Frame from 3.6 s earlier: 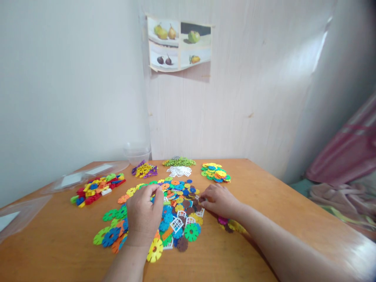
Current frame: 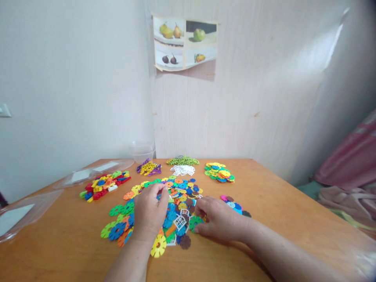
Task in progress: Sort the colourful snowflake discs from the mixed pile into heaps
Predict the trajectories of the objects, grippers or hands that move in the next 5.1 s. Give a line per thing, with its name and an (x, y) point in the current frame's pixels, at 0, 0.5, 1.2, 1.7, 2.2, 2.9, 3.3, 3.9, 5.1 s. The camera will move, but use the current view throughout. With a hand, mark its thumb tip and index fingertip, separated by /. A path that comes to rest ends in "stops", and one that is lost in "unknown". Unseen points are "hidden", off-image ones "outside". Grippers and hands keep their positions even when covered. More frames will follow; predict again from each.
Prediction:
large green snowflake disc: (196, 224) (222, 176) (225, 174) (221, 174) (221, 175) hidden hidden hidden hidden
right hand: (200, 229)/(201, 220) (226, 175)/(228, 179) (229, 173)/(230, 174) (225, 170)/(224, 173) (226, 165)/(225, 169) (194, 200)/(196, 198) (196, 202)/(197, 201) (203, 219)/(208, 212) (192, 210)/(200, 204)

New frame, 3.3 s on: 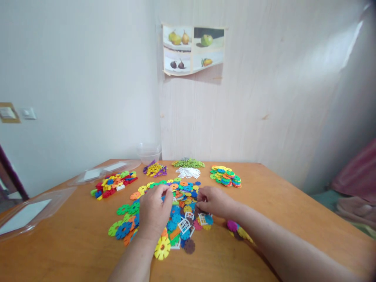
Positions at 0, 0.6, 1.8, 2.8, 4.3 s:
white window piece: (202, 219) (202, 219) (202, 219) (205, 222) (192, 173)
right hand: (201, 206)/(201, 204) (208, 223)/(212, 216) (197, 214)/(204, 208) (214, 219)/(214, 212) (193, 171)/(195, 173)

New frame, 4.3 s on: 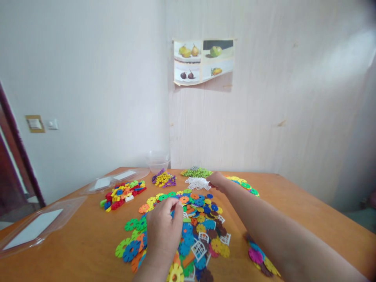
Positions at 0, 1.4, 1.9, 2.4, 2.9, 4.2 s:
small blue disc: hidden (232, 217) (256, 229) hidden hidden hidden
small yellow snowflake disc: hidden (217, 242) (217, 242) (217, 242) (217, 242) (224, 245)
left hand: (180, 203)/(181, 208) (181, 203)/(181, 206) (184, 205)/(183, 207) (202, 226)/(205, 225) (213, 246)/(217, 239) (219, 244)/(228, 244)
right hand: (204, 181)/(206, 184) (237, 213)/(241, 217) (259, 208)/(271, 218) (256, 203)/(263, 216) (255, 203)/(262, 217) (253, 205)/(258, 215)

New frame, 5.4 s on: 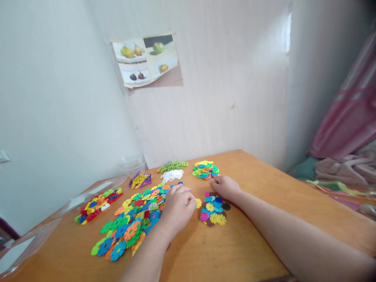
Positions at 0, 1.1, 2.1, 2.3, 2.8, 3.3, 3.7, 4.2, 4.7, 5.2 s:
small yellow snowflake disc: (198, 203) (212, 208) stops
small brown disc: hidden (183, 203) (191, 201) (193, 200) (211, 204) (211, 204) (211, 204) hidden hidden hidden
small brown disc: hidden hidden hidden hidden hidden (185, 203) (194, 197) (211, 202) stops
small brown disc: hidden hidden hidden hidden hidden hidden hidden hidden (181, 214) (192, 210)
left hand: (192, 199)/(194, 206) (181, 208)/(184, 204) (185, 201)/(185, 201) (191, 197)/(192, 199) (191, 196)/(193, 195) (186, 209)/(187, 205) (192, 194)/(192, 199) (194, 195)/(197, 195) (179, 217)/(181, 214) (188, 209)/(190, 207)

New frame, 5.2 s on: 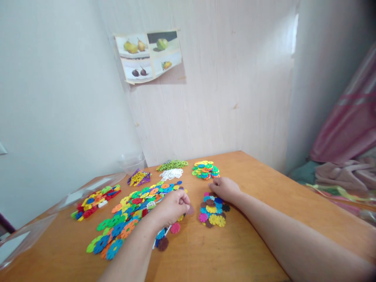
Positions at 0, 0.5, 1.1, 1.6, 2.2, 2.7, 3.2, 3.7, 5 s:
small brown disc: (190, 210) (210, 210) stops
small yellow snowflake disc: hidden hidden (180, 216) (192, 206) (207, 207) stops
small black disc: hidden hidden hidden hidden (182, 213) (181, 212) (194, 201) (198, 201) (198, 201)
left hand: (187, 209)/(189, 207) (205, 205)/(206, 204) (177, 219)/(178, 214) (190, 206)/(189, 206) (181, 205)/(186, 202) (179, 215)/(181, 211) (191, 200)/(192, 198) unknown

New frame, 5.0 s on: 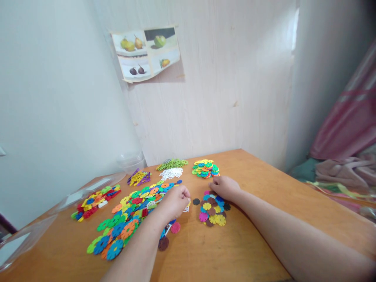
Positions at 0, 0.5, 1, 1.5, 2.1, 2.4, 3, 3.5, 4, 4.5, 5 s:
small black disc: (196, 202) (197, 201) (197, 199) (198, 199) (202, 193) (202, 194) hidden hidden hidden hidden hidden
purple stick piece: hidden hidden hidden hidden hidden hidden (176, 178) (125, 176) hidden hidden hidden
white window piece: (186, 208) (186, 208) (186, 208) (186, 208) (186, 208) (186, 208) (186, 208) (186, 208) (186, 209) (186, 203) (176, 175)
left hand: (188, 201)/(190, 200) (194, 202)/(196, 197) (194, 203)/(198, 199) (195, 203)/(198, 199) (198, 191)/(198, 189) (200, 192)/(202, 189) (178, 178)/(178, 178) (120, 186)/(122, 183) (108, 193)/(111, 191) (111, 198)/(114, 197) (113, 199)/(116, 198)
right hand: (211, 184)/(216, 190) (211, 184)/(216, 190) (211, 184)/(216, 190) (211, 184)/(216, 190) (211, 184)/(216, 190) (211, 184)/(216, 190) (210, 184)/(214, 189) (199, 195)/(200, 195) (189, 216)/(190, 206) (189, 207)/(191, 203) (178, 174)/(179, 176)

